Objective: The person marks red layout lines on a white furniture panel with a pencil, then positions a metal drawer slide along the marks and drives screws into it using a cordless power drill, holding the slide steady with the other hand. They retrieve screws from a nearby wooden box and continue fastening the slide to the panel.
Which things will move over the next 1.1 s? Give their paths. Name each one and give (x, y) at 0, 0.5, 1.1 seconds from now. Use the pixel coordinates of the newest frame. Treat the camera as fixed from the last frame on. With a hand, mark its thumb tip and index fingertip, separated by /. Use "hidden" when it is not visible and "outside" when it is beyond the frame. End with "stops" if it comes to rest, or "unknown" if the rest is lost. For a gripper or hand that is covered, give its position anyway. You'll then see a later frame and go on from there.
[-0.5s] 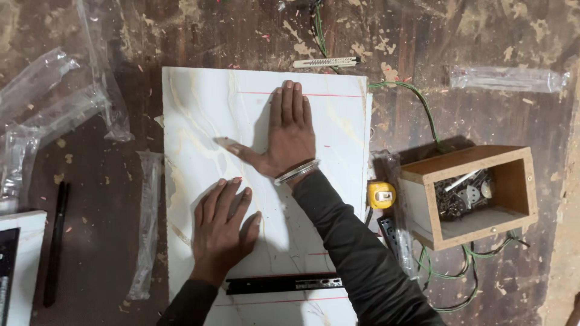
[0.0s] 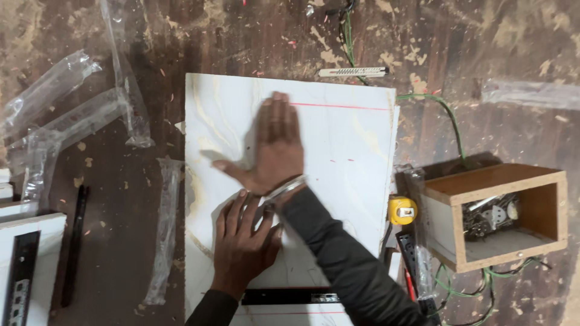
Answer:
right hand: (220, 156)/(277, 96) (304, 132)/(358, 98) (324, 133)/(372, 99)

